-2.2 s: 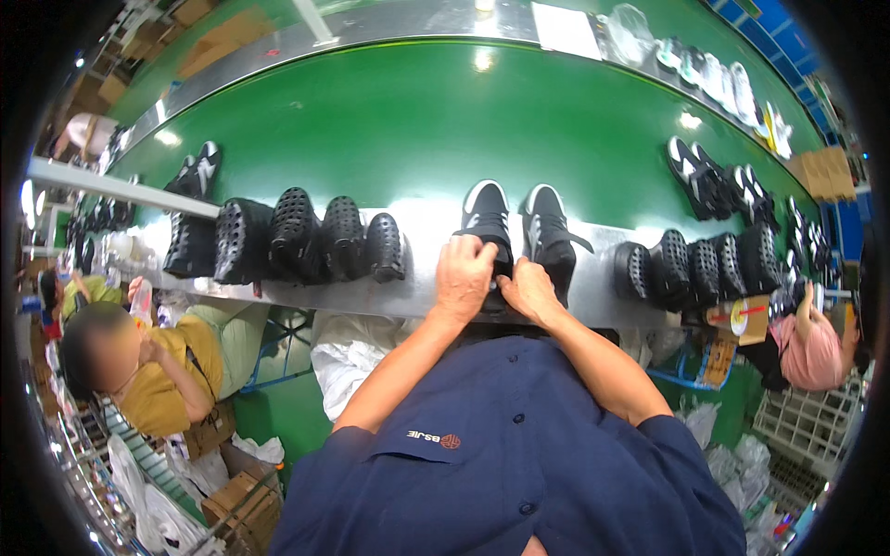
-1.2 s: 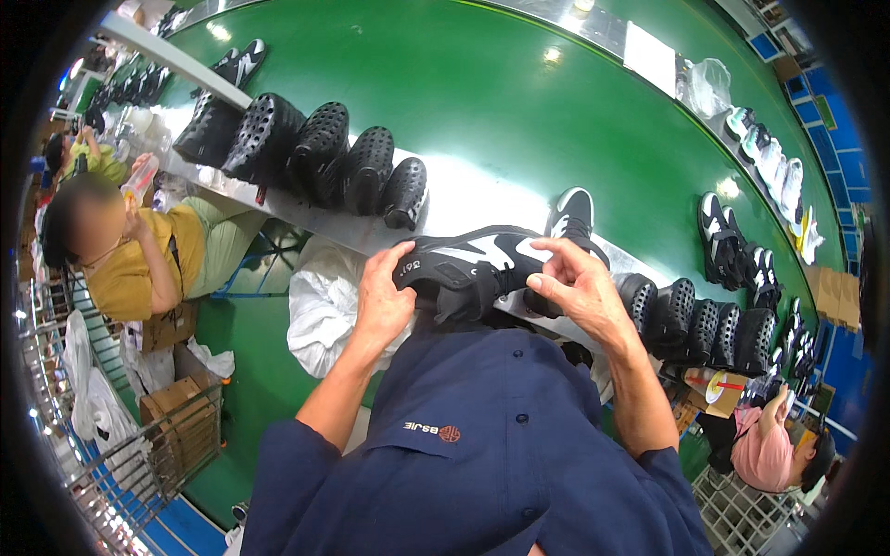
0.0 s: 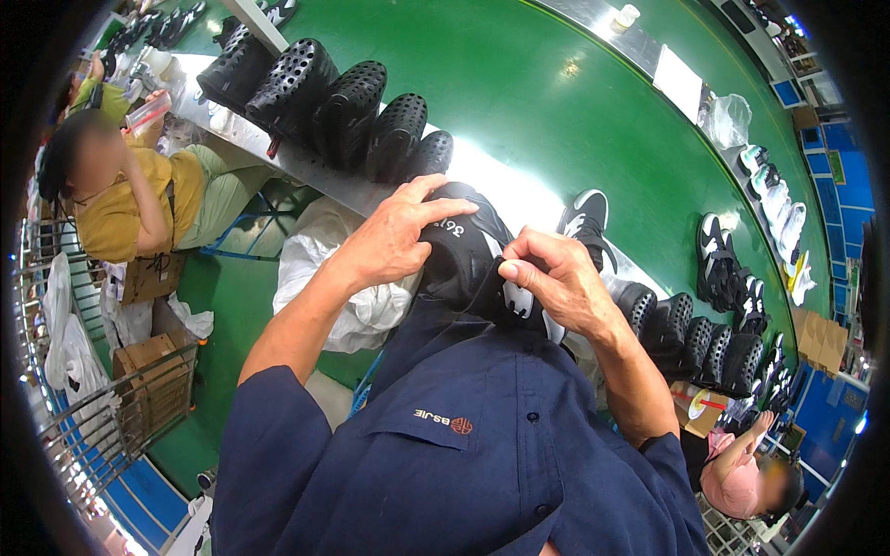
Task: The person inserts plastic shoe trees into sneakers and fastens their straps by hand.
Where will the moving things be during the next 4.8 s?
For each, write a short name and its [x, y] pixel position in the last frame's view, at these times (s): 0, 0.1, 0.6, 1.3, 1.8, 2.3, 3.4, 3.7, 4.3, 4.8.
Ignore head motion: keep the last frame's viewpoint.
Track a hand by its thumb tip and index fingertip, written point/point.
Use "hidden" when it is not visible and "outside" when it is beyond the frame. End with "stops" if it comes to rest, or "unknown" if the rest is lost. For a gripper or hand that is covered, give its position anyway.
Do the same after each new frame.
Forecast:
black and white sneaker: [473, 257] [471, 256] [480, 251] [484, 229] [499, 206] stops
black and white sneaker: [584, 228] [584, 228] [584, 228] [584, 228] [584, 228] [584, 228] [585, 259] [580, 258] [570, 252] [582, 259]
left hand: [416, 241]/[470, 208] [416, 243]/[470, 208] [420, 245]/[479, 207] [431, 264]/[426, 228] [466, 236]/[465, 218] [530, 287]/[531, 283] [540, 248]/[527, 258] [533, 251]/[523, 261] [529, 249]/[519, 263] [546, 279]/[535, 273]
right hand: [499, 267]/[512, 263] [497, 262]/[511, 260] [495, 250]/[503, 246] [504, 254]/[516, 244] [499, 241]/[509, 231] [569, 292]/[577, 296] [594, 261]/[583, 266] [577, 248]/[575, 260] [551, 265]/[546, 272] [565, 287]/[564, 293]

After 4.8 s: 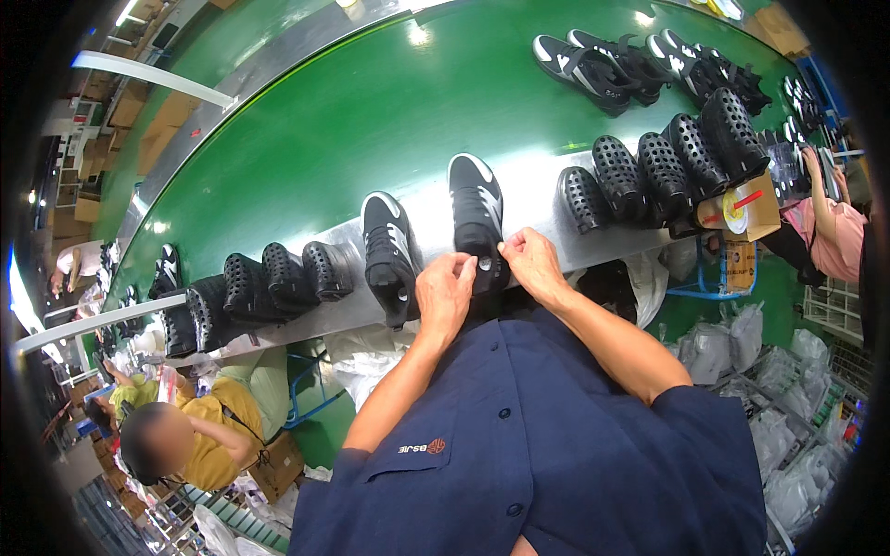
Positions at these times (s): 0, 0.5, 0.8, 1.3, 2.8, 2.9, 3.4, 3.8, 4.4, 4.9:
black and white sneaker: [388, 256] [388, 256] [389, 248] [414, 233] [365, 187] [357, 181] [294, 173] stops
black and white sneaker: [477, 220] [473, 214] [467, 223] [435, 222] [409, 182] [399, 175] [332, 158] stops
black and white sneaker: [581, 72] [581, 72] [581, 72] [581, 72] [581, 72] [581, 72] [581, 72] [581, 72] [539, 74] [448, 85]
black and white sneaker: [617, 64] [617, 64] [617, 64] [617, 64] [617, 64] [617, 64] [617, 64] [575, 56] [577, 63] [500, 87]
left hand: [473, 260]/[465, 263] [472, 251]/[468, 241] [431, 313]/[427, 295] [443, 304]/[453, 275] [430, 234]/[414, 225] [421, 224]/[405, 216] [425, 263]/[409, 232] [446, 298]/[431, 256] [444, 306]/[430, 258] [447, 220]/[420, 189]
right hand: [502, 246]/[512, 248] [498, 251]/[509, 236] [490, 248]/[497, 244] [471, 254]/[473, 246] [504, 260]/[507, 254] [507, 260]/[510, 254] [503, 199]/[512, 188] [598, 81]/[611, 75] [591, 82]/[594, 54] [509, 93]/[515, 78]

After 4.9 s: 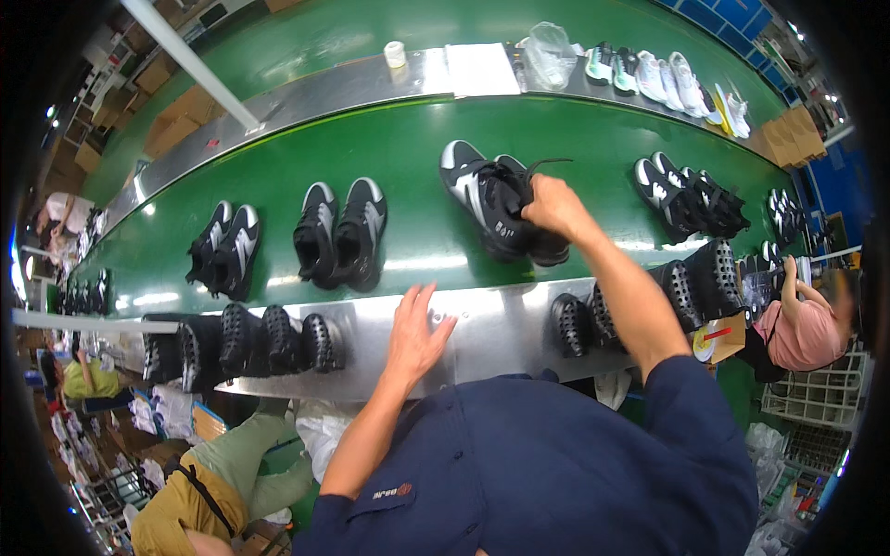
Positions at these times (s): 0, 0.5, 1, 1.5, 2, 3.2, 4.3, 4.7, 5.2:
black and white sneaker: [483, 199] [404, 314] [415, 317] stops
black and white sneaker: [530, 215] [451, 326] [468, 342] [475, 340] [475, 318] [468, 316] [462, 310] [484, 318] [484, 314]
black perforated plastic shoe tree: hidden [718, 270] [718, 270] [718, 270] [718, 270] [482, 350] [489, 330] hidden hidden
left hand: [451, 323]/[431, 288] [417, 349]/[403, 321] [465, 287]/[459, 286] [463, 285]/[456, 293] [465, 339]/[462, 335] [470, 319]/[470, 310] [490, 315]/[486, 310] [479, 346]/[470, 296] [470, 349]/[456, 315]
right hand: [530, 212]/[538, 196] [478, 349]/[476, 320] [480, 299]/[485, 291] [487, 295]/[489, 288] [552, 322]/[568, 300] [500, 364]/[522, 370] [500, 340]/[508, 331] stops

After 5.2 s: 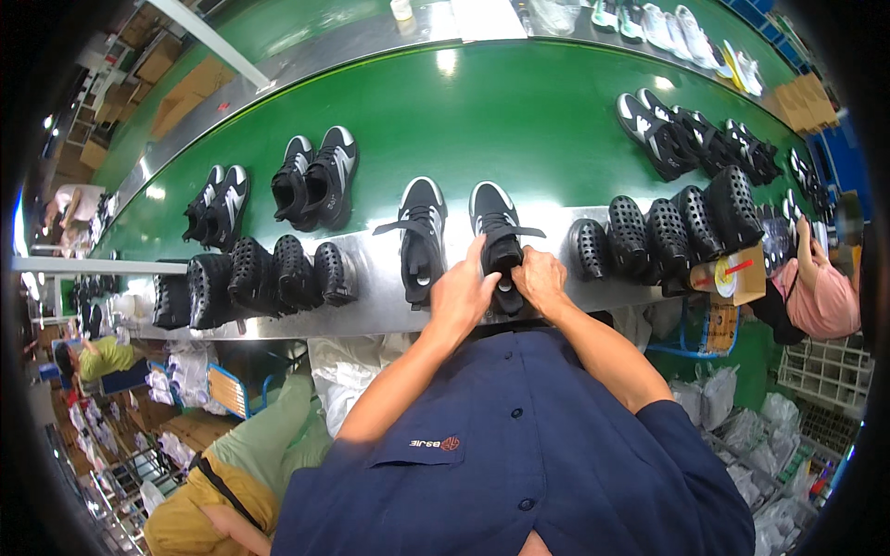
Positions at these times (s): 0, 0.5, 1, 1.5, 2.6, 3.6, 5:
black and white sneaker: [421, 239] [432, 235] [452, 226] [452, 226] [439, 218] [433, 222] [434, 237]
black and white sneaker: [496, 240] [489, 236] [472, 241] [467, 231] stops
black perforated plastic shoe tree: [204, 289] [204, 289] [199, 296] [356, 237] [456, 291] [447, 257] hidden
left hand: [483, 277]/[467, 241] [457, 292]/[444, 280] [206, 323]/[189, 330] [348, 301]/[311, 287] [441, 265]/[443, 250] [442, 260]/[433, 229] [425, 275]/[409, 262]
right hand: [519, 268]/[524, 261] [502, 265]/[527, 259] [492, 274]/[503, 275] [385, 255]/[388, 246] [475, 311]/[504, 297] [455, 261]/[468, 242] [448, 272]/[463, 268]

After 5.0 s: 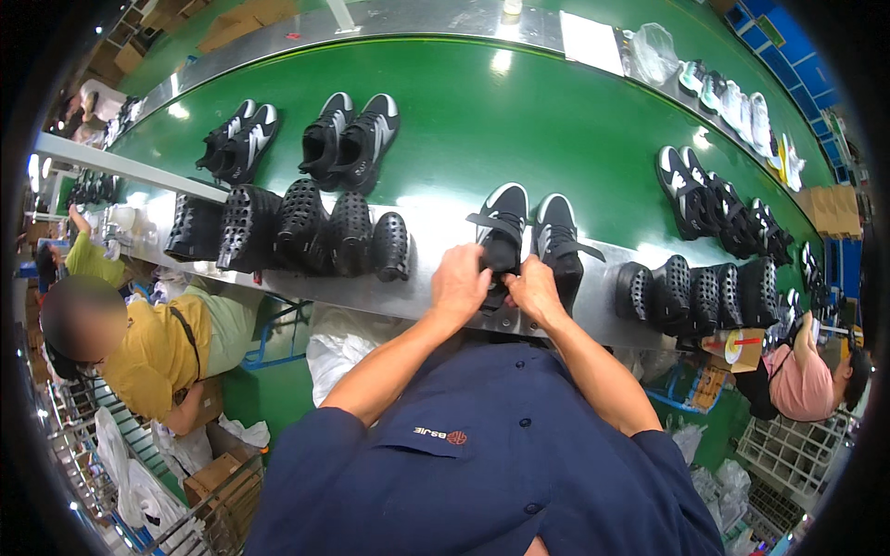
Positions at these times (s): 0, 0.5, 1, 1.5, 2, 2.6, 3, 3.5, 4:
black and white sneaker: [501, 239] [496, 248] [506, 247] [514, 237] [447, 134] [414, 138] stops
black and white sneaker: [559, 249] [559, 249] [558, 259] [562, 256] [491, 151] [460, 147] stops
black and white sneaker: [683, 192] [683, 192] [683, 192] [683, 192] [687, 184] [665, 174] [570, 203] [523, 238] [523, 238]
black and white sneaker: [706, 192] [706, 192] [706, 192] [706, 192] [714, 187] [692, 184] [608, 217] [562, 247] [566, 271]
left hand: [486, 273]/[475, 256] [483, 287]/[465, 270] [497, 291]/[478, 271] [517, 331]/[531, 300] [458, 208]/[454, 190] [451, 270]/[450, 262] [558, 228]/[549, 189] [536, 286]/[541, 270] [554, 218]/[541, 218]
right hand: [507, 277]/[520, 277] [497, 284]/[512, 284] [553, 290]/[567, 282] [564, 292]/[572, 287] [677, 212]/[684, 216] [676, 201]/[683, 198] [586, 239]/[597, 231] [553, 288]/[564, 264] [569, 249]/[579, 251]

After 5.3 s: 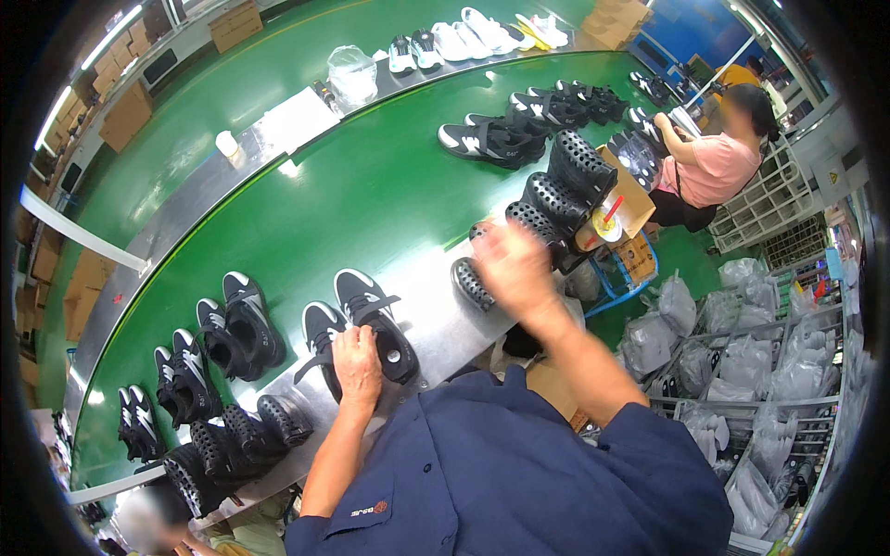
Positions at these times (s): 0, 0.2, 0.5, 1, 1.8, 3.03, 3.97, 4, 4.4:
black and white sneaker: [375, 324] [379, 325] [377, 326] [369, 328] [381, 312] [350, 342] stops
black perforated plastic shoe tree: [583, 163] [588, 162] [583, 143] [402, 339] hidden hidden hidden hidden hidden
black perforated plastic shoe tree: [185, 480] [185, 480] [185, 480] [185, 480] [185, 480] [185, 480] [332, 407] [336, 412] [359, 409]
left hand: [374, 337]/[371, 330] [366, 332]/[364, 323] [369, 327]/[366, 319] [382, 322]/[380, 317] [394, 341]/[357, 302] [182, 519]/[178, 525] [320, 391]/[295, 374] [318, 383]/[297, 362] [323, 360]/[318, 357]
right hand: [484, 249]/[491, 238] [593, 174]/[624, 158] [594, 174]/[620, 174] [423, 340]/[448, 339] [410, 333]/[418, 304] [410, 341]/[413, 336] [362, 384]/[358, 386] [368, 393]/[363, 392] [384, 414]/[396, 375]

